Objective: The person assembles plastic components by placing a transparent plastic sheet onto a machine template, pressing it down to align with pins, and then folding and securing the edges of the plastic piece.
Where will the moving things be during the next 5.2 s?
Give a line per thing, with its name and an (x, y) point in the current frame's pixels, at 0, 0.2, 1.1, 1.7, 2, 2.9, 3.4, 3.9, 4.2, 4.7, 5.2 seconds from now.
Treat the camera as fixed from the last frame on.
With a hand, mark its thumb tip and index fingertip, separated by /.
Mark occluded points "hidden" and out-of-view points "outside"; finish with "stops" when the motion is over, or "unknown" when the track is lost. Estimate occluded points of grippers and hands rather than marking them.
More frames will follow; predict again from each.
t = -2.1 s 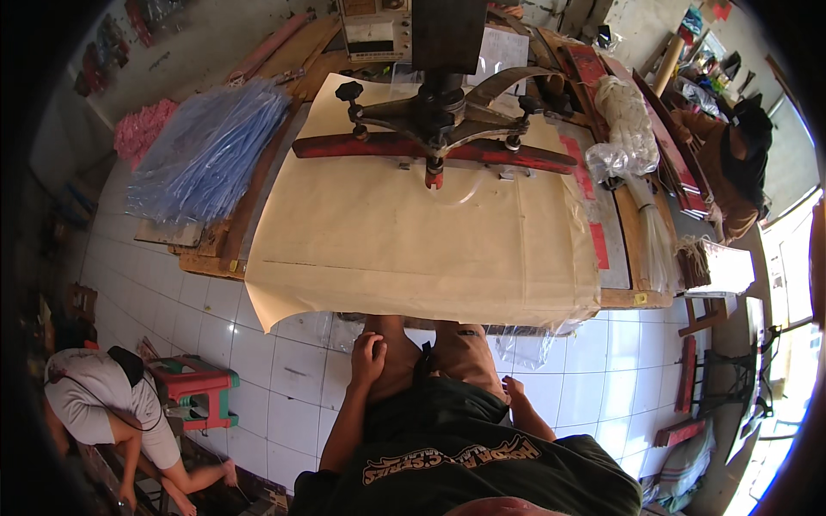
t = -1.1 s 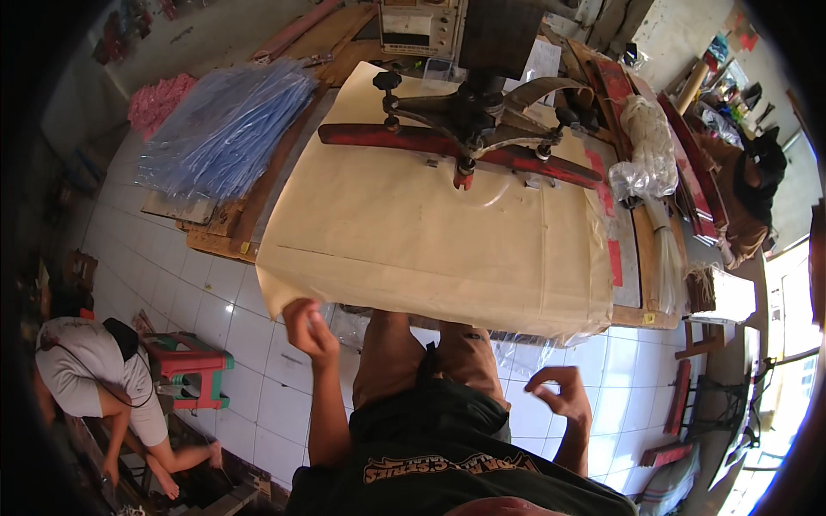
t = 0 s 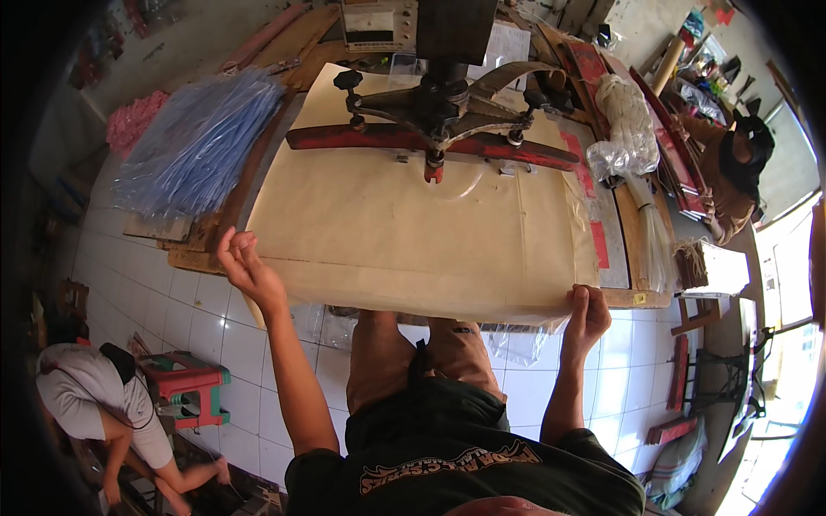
clear plastic bag with loop handle: (454, 125) (454, 125) (454, 125) (454, 125) (454, 125) (454, 125) (454, 125) (448, 128) (445, 133) (438, 132) (433, 133)
left hand: (241, 240)/(234, 228) (241, 240)/(234, 228) (238, 242)/(233, 229) (245, 236)/(240, 225) (271, 228)/(269, 220) (379, 215)/(383, 196) (379, 215)/(383, 196) (389, 181)/(391, 137) (397, 181)/(394, 140) stops
right hand: (582, 289)/(575, 291) (583, 288)/(575, 291) (582, 289)/(575, 292) (578, 289)/(573, 291) (550, 266)/(552, 257) (482, 193)/(492, 164) (482, 192)/(491, 165) (476, 180)/(484, 150) (473, 182)/(481, 154) (454, 180)/(443, 155) (442, 178)/(429, 149)

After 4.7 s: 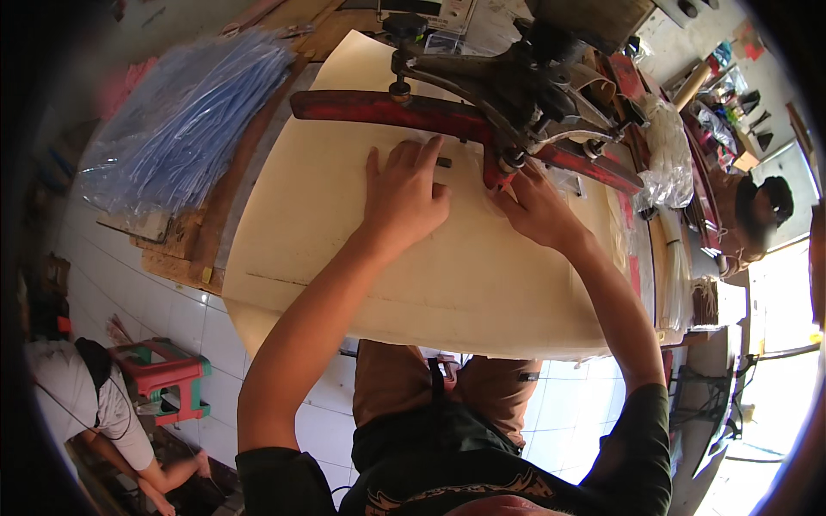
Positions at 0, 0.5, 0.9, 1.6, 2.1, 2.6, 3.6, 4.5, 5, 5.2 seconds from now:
clear plastic bag with loop handle: (488, 134) (480, 134) (482, 134) (479, 131) (473, 131) (467, 135) (432, 152) (372, 169) (387, 149) (381, 143)
left hand: (434, 185)/(434, 137) (438, 187)/(436, 142) (440, 187)/(436, 142) (442, 186)/(440, 141) (443, 184)/(447, 138) (440, 182)/(430, 133) (373, 201)/(342, 152) (313, 213)/(289, 165) (344, 185)/(314, 135) unknown
right hand: (501, 195)/(491, 162) (488, 191)/(477, 154) (492, 185)/(477, 161) (490, 188)/(472, 148) (484, 185)/(463, 147) (506, 211)/(489, 178) (502, 205)/(514, 175) (493, 198)/(482, 166) (491, 192)/(490, 151) (490, 197)/(486, 152)

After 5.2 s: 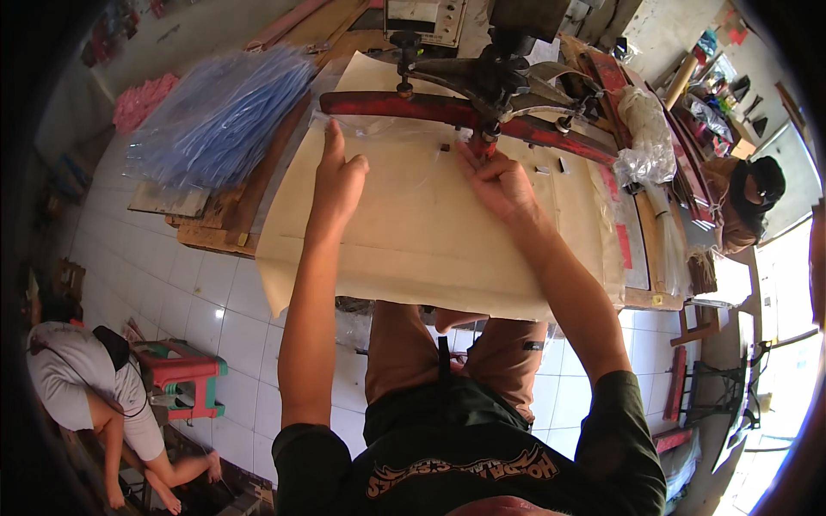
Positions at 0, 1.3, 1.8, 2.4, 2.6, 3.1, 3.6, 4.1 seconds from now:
clear plastic bag with loop handle: (391, 133) (353, 213) (355, 250) (350, 269) (352, 274) (350, 264) (353, 269) (355, 271)
right hand: (482, 174)/(477, 139) (444, 325)/(427, 280) (451, 361)/(437, 311) (432, 325)/(428, 326) (437, 337)/(432, 335) (434, 339)/(432, 336) stops

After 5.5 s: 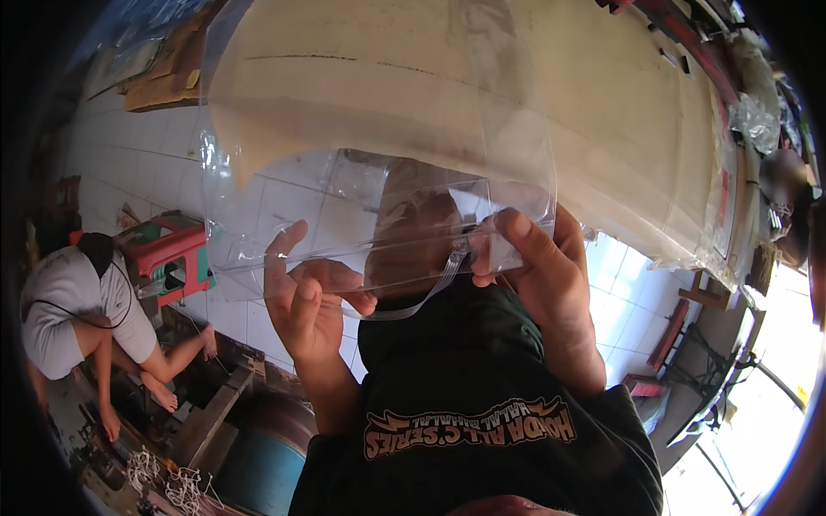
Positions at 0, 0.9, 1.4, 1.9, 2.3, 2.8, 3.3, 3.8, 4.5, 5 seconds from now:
clear plastic bag with loop handle: (377, 142) (376, 163) (377, 162) (377, 168) (377, 168) (382, 169) (397, 164) (415, 169) (397, 168) (405, 170)
left hand: (301, 287)/(295, 219) (364, 330)/(364, 232) (347, 303)/(365, 281) (351, 301)/(362, 288) (331, 318)/(366, 285) (360, 306)/(373, 286) (418, 294)/(393, 255) (445, 272)/(400, 256) (420, 266)/(372, 256) (433, 270)/(386, 255)
right hand: (521, 220)/(488, 208) (552, 250)/(514, 242) (557, 245)/(532, 246) (550, 248)/(527, 255) (552, 244)/(534, 249) (545, 247)/(526, 246) (531, 251)/(509, 256) (531, 270)/(515, 280) (552, 274)/(533, 285) (528, 266)/(510, 279)

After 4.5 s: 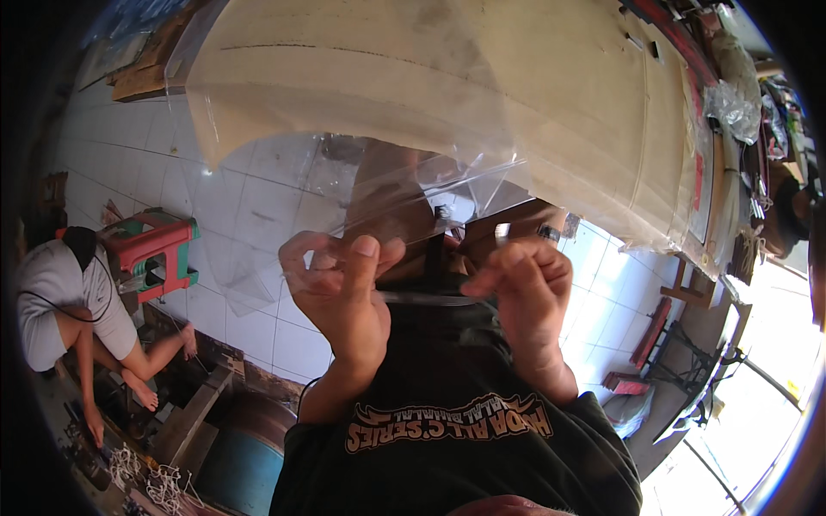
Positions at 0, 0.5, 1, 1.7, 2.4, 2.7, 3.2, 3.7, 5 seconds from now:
clear plastic bag with loop handle: (346, 148) (354, 149) (353, 143) (357, 133) (355, 131) (355, 122) (355, 102) (343, 100) (335, 83)
left hand: (369, 243)/(324, 235) (382, 247)/(337, 234) (384, 250)/(343, 232) (377, 267)/(373, 233) (378, 262)/(382, 249) (376, 260)/(382, 251) (428, 282)/(426, 253) (440, 214)/(445, 213) (425, 206)/(420, 201)
right hand: (506, 251)/(487, 263) (479, 242)/(463, 257) (472, 227)/(458, 249) (480, 220)/(465, 234) (476, 218)/(466, 231) (474, 217)/(464, 230) (458, 215)/(450, 232) (450, 220)/(444, 234) unknown

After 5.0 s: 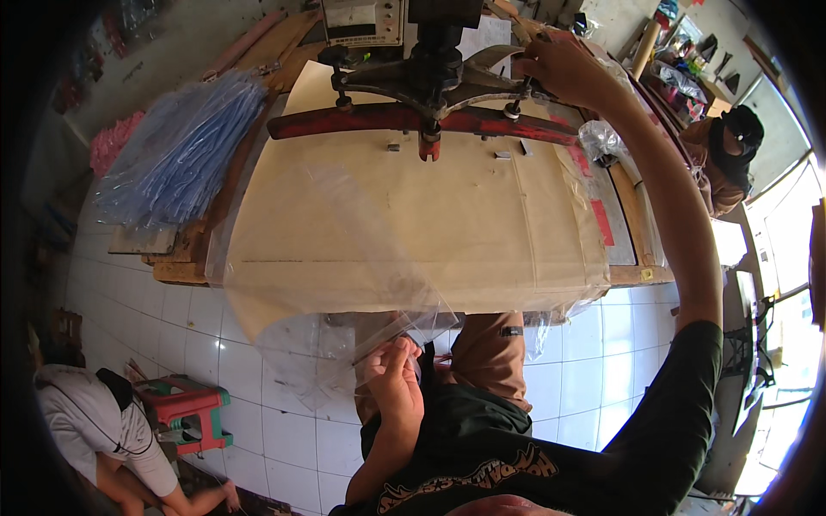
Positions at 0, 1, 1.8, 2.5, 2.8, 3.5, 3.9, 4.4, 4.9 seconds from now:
clear plastic bag with loop handle: (323, 277) (324, 277) (325, 274) (326, 277) (324, 277) (322, 280) (329, 290) (329, 291) (323, 297)
left hand: (400, 343)/(397, 341) (400, 344)/(396, 341) (400, 345)/(396, 348) (401, 343)/(400, 343) (397, 345)/(396, 344) (407, 338)/(401, 339) (403, 331)/(399, 333) (373, 403)/(380, 396) (335, 389)/(337, 376)
right hand: (520, 67)/(521, 59) (556, 92)/(561, 77) (561, 104)/(561, 85) (533, 73)/(525, 51) (532, 79)/(510, 60) (496, 319)/(488, 318) (419, 347)/(412, 344) (418, 338)/(412, 343) (417, 335)/(414, 341)

